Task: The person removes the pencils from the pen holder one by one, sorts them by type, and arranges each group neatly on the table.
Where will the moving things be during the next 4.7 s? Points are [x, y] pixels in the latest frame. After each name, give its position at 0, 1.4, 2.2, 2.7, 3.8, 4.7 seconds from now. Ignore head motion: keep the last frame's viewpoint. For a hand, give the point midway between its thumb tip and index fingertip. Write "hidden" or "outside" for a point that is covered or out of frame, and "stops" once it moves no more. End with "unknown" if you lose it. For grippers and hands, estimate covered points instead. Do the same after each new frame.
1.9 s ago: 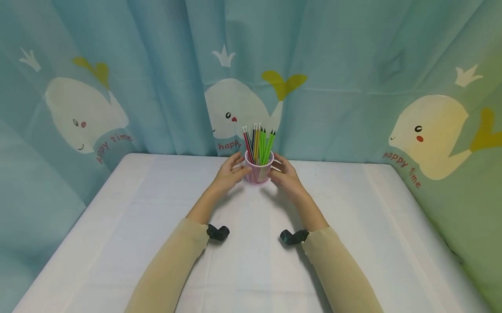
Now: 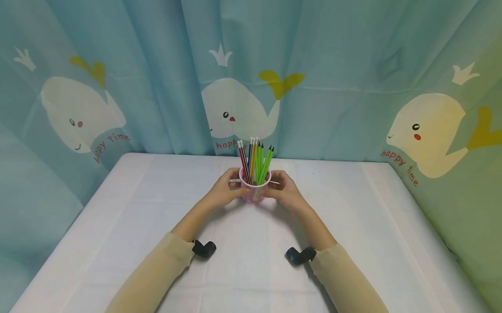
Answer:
pink pen holder: [255, 185] [252, 205] stops
green pencil: hidden [265, 186] [267, 186] [273, 181] [293, 171] [289, 183]
left hand: [245, 180] [244, 199] [248, 200] stops
right hand: [265, 184] [265, 203] [267, 187] [273, 180] [295, 159] [291, 169]

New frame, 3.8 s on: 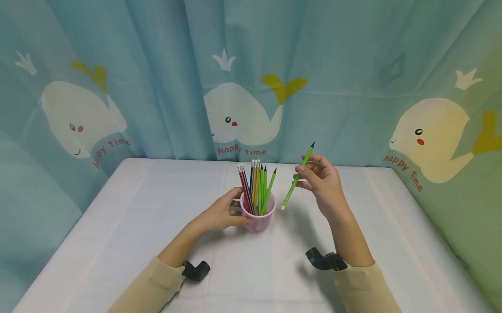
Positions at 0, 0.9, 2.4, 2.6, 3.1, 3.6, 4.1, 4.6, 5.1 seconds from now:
green pencil: [298, 176] [294, 188] [284, 207] [284, 209] [280, 212] stops
right hand: [299, 164] [295, 174] [281, 192] [281, 194] [280, 195] [278, 191] [275, 186] [272, 189] [272, 190]

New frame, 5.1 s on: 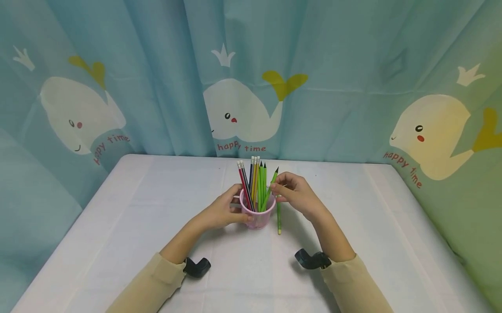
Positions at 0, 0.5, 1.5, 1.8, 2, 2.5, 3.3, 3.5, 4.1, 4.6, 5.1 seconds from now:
green pencil: [271, 188] [271, 187] [275, 182] [278, 179] [279, 179] [284, 177] [295, 177] [295, 178] [294, 183] [291, 188] [291, 193]
right hand: [272, 187] [273, 184] [278, 177] [281, 174] [283, 171] [291, 165] [299, 162] [299, 163] [297, 167] [294, 172] [292, 176]

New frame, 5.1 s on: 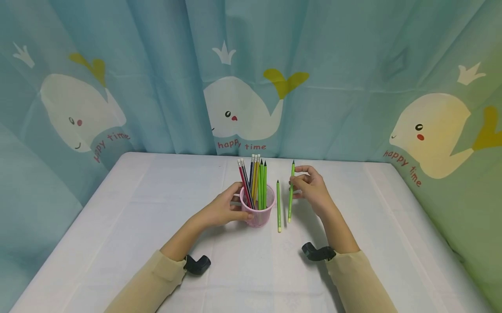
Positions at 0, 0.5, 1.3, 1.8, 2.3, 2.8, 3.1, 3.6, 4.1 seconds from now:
green pencil: [291, 191] [291, 197] [288, 203] [282, 207] stops
right hand: [292, 174] [290, 179] [288, 186] [288, 188] [286, 187] [278, 183] [268, 182] [265, 184] [269, 186]

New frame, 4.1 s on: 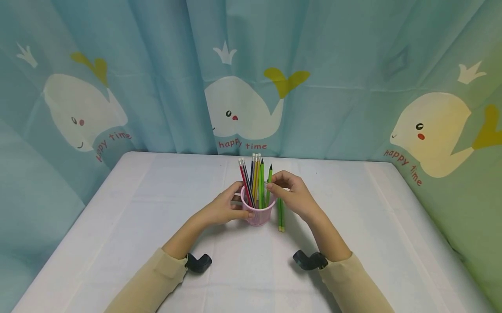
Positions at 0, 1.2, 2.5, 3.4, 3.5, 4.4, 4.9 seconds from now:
green pencil: [268, 187] [284, 173] [300, 177] [298, 193] [297, 198] [289, 204] [288, 206]
right hand: [269, 185] [286, 167] [299, 166] [294, 185] [292, 188] [291, 194] [289, 193]

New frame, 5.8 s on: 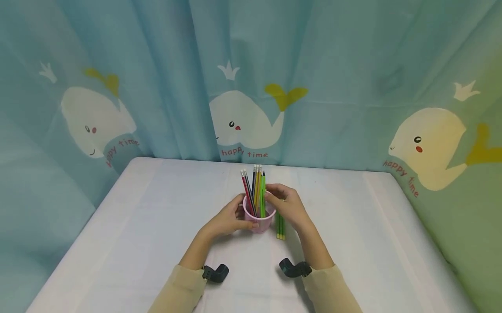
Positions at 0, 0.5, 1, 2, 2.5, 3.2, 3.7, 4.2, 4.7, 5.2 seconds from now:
green pencil: [264, 194] [263, 194] [265, 194] [280, 186] [287, 185] [300, 184] [299, 188] [300, 194] [298, 200] [296, 207]
right hand: [264, 191] [264, 192] [264, 193] [282, 182] [291, 178] [304, 174] [301, 178] [302, 181] [297, 188] [295, 194]

